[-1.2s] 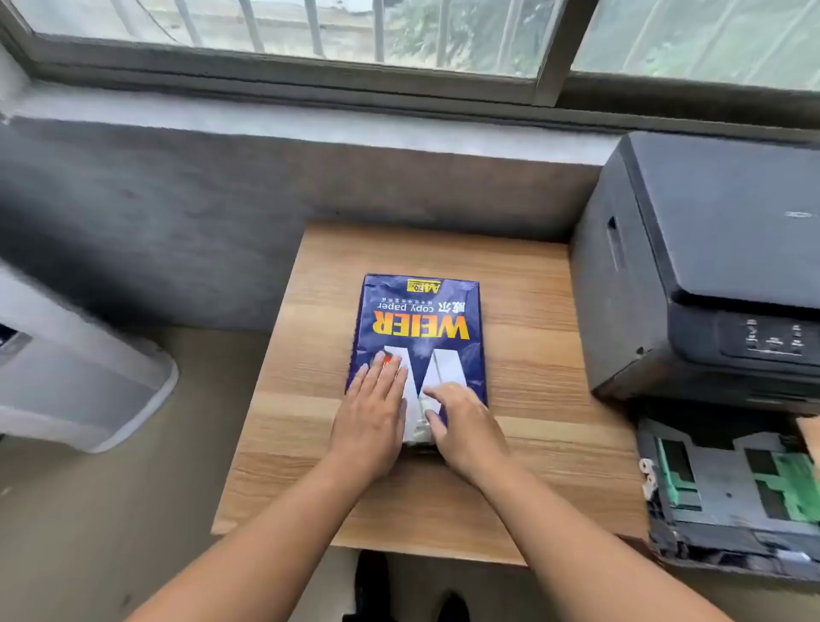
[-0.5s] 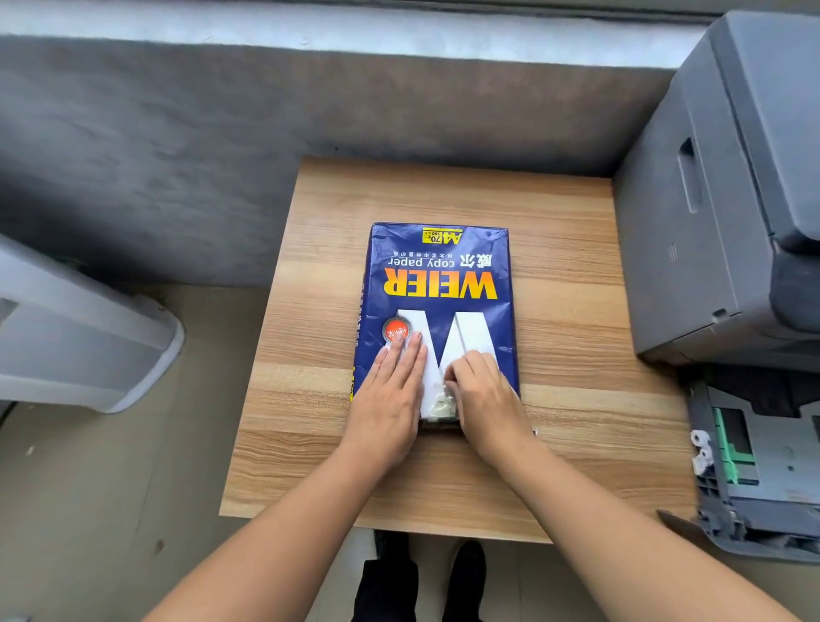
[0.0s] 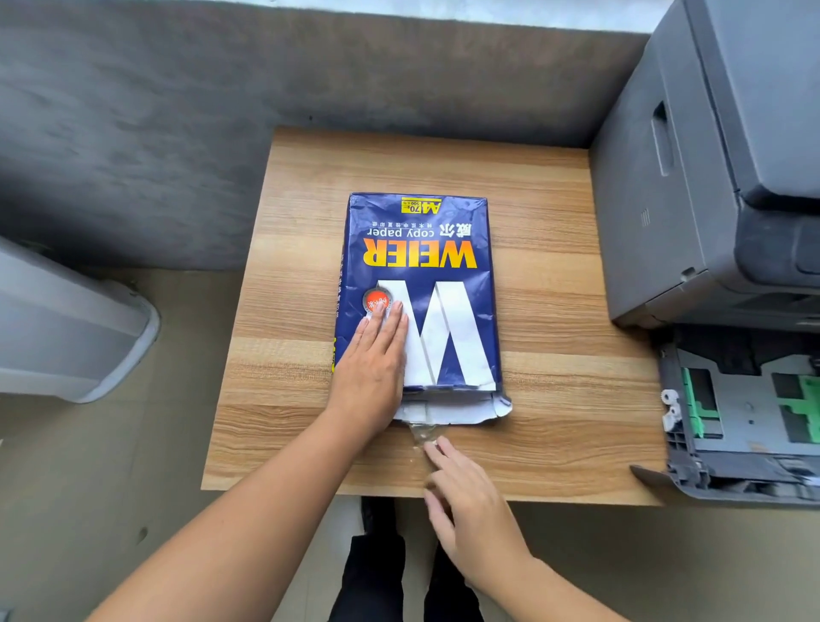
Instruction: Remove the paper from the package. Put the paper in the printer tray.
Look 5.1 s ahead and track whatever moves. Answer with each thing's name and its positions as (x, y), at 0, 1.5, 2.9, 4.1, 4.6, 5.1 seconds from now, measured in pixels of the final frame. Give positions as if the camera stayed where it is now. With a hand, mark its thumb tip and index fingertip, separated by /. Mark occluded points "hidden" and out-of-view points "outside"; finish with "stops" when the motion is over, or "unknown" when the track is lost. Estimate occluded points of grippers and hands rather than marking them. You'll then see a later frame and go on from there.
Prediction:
stack of white paper: hidden (451, 411) outside outside (818, 431) (799, 395)
left hand: (399, 352)/(398, 313) (410, 353)/(401, 310) outside/(379, 580) (776, 429)/(721, 402) (740, 422)/(716, 405) (734, 427)/(708, 406)
right hand: (428, 496)/(424, 490) (487, 423)/(497, 419) outside/(565, 584) outside outside outside

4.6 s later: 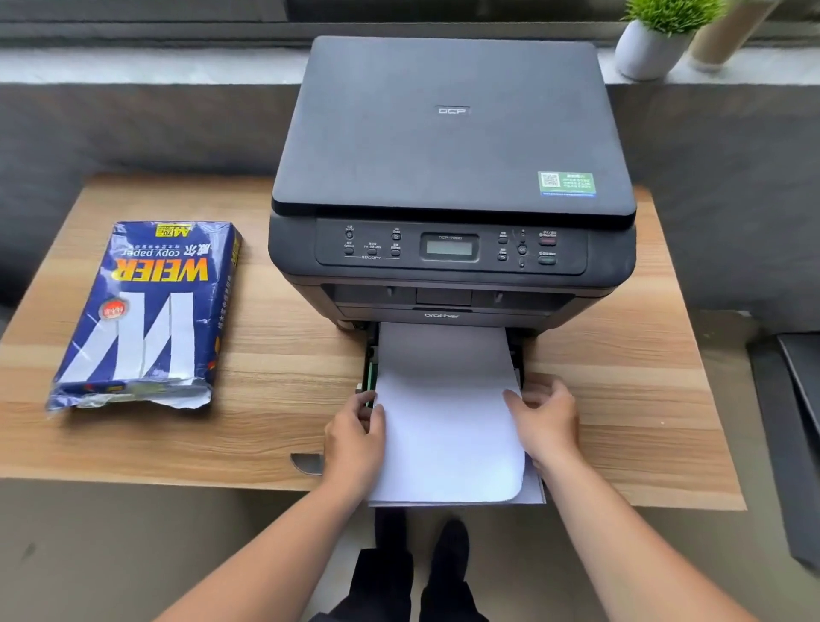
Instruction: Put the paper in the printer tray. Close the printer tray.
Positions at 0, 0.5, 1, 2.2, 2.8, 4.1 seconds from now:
stack of white paper: (448, 413) (435, 380) (434, 380) (443, 381) (443, 381) hidden
printer paper tray: (369, 404) (369, 404) (369, 404) (443, 430) (442, 431) (439, 335)
left hand: (376, 406)/(374, 393) (368, 410)/(367, 394) (373, 418)/(357, 409) (369, 403)/(367, 379) (373, 430)/(369, 409) (397, 399)/(387, 342)
right hand: (507, 390)/(534, 383) (502, 345)/(507, 347) (470, 386)/(508, 350) (513, 401)/(515, 406) (527, 412)/(535, 400) (462, 401)/(468, 350)

